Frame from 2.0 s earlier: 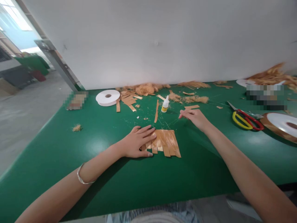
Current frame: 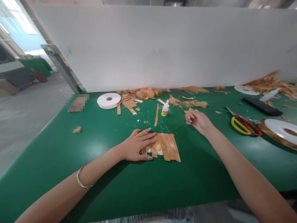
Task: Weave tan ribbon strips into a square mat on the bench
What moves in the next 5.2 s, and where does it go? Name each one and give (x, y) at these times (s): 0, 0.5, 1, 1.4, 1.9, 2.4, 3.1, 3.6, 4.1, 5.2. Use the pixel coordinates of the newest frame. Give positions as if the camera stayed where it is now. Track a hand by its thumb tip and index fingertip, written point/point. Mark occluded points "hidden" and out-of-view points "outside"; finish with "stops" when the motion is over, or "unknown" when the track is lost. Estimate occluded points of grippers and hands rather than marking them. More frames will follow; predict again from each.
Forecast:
scissors with red and yellow handles: (242, 122) (242, 122) (242, 122) (242, 122) (242, 122) (242, 122) (241, 126) (240, 128) hidden (186, 139)
left hand: (153, 160)/(159, 139) (155, 146)/(158, 129) (176, 109)/(174, 109) (161, 105)/(157, 113) (161, 103)/(159, 111) (171, 113)/(166, 115) (161, 98)/(152, 109) (164, 97)/(154, 108) (162, 97)/(154, 107) (165, 95)/(157, 106)
right hand: (188, 108)/(194, 118) (188, 109)/(194, 116) (166, 114)/(161, 114) (201, 108)/(197, 106) (225, 109)/(226, 106) (170, 113)/(165, 106) unknown

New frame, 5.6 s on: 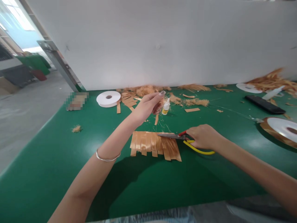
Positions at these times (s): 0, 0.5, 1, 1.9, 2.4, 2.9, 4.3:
scissors with red and yellow handles: (187, 138) (187, 134) (184, 137) (183, 138) (183, 138) (184, 137) (188, 119)
small tuft of frayed tan threads: (159, 105) (159, 105) (159, 104) (159, 104) (159, 104) (159, 105) (149, 117)
left hand: (164, 92)/(156, 104) (164, 91)/(156, 103) (163, 91)/(156, 102) (165, 91)/(156, 102) (164, 91)/(156, 102) (164, 92)/(157, 103) (156, 111)/(151, 115)
right hand: (190, 139)/(190, 139) (192, 137)/(189, 135) (190, 139)/(187, 136) (187, 140)/(188, 138) (189, 140)/(188, 139) (189, 139)/(188, 138) (186, 123)/(188, 120)

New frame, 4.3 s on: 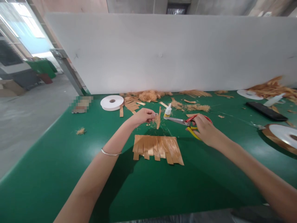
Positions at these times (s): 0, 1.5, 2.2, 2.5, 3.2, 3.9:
scissors with red and yellow handles: (189, 124) (233, 128) stops
left hand: (158, 116)/(153, 120) (147, 111)/(146, 107) (145, 124)/(137, 114) (148, 129)/(136, 118) (150, 132)/(137, 119) (140, 125)/(137, 127)
right hand: (188, 128)/(189, 125) (242, 125)/(241, 123) (159, 125)/(157, 125) (151, 131)/(148, 131) (151, 132)/(151, 134) (162, 128)/(162, 131)

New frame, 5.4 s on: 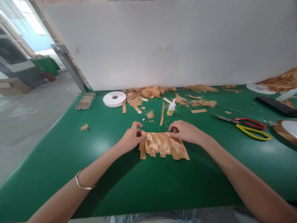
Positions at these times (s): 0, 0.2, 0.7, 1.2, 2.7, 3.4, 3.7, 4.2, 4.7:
tan ribbon mat: (163, 145) (164, 147) (166, 148) (163, 148) (165, 151) stops
left hand: (145, 136)/(142, 129) (145, 137)/(142, 129) (139, 137)/(139, 128) (148, 145)/(152, 142) (161, 140)/(154, 131) (162, 141)/(156, 135) (162, 141)/(157, 137) stops
right hand: (169, 134)/(171, 133) (169, 136)/(173, 136) (171, 130)/(171, 132) (160, 147)/(157, 146) (163, 133)/(158, 129) (171, 125)/(170, 125) (172, 127)/(173, 127) (183, 115)/(166, 115) (168, 128)/(170, 127)

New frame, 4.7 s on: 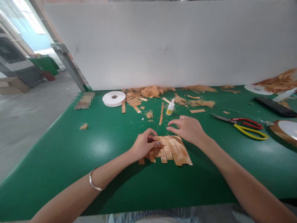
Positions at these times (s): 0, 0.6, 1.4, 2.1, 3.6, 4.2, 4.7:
right hand: (167, 127)/(169, 127) (187, 121)/(163, 109) (179, 112)/(163, 131) (163, 131)/(165, 109) (176, 119)/(163, 122) (175, 117)/(167, 130) (171, 124)/(166, 110)

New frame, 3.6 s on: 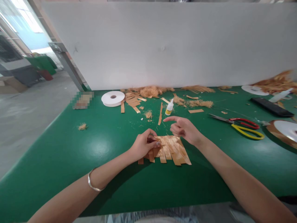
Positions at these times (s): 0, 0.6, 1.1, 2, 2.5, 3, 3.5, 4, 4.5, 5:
right hand: (175, 119)/(163, 122) (174, 117)/(166, 130) (170, 124)/(165, 110) (171, 122)/(166, 108) (187, 107)/(164, 115) (193, 107)/(181, 97) (175, 125)/(165, 113) (170, 150)/(157, 128) (168, 139)/(162, 128) (170, 120)/(163, 120)

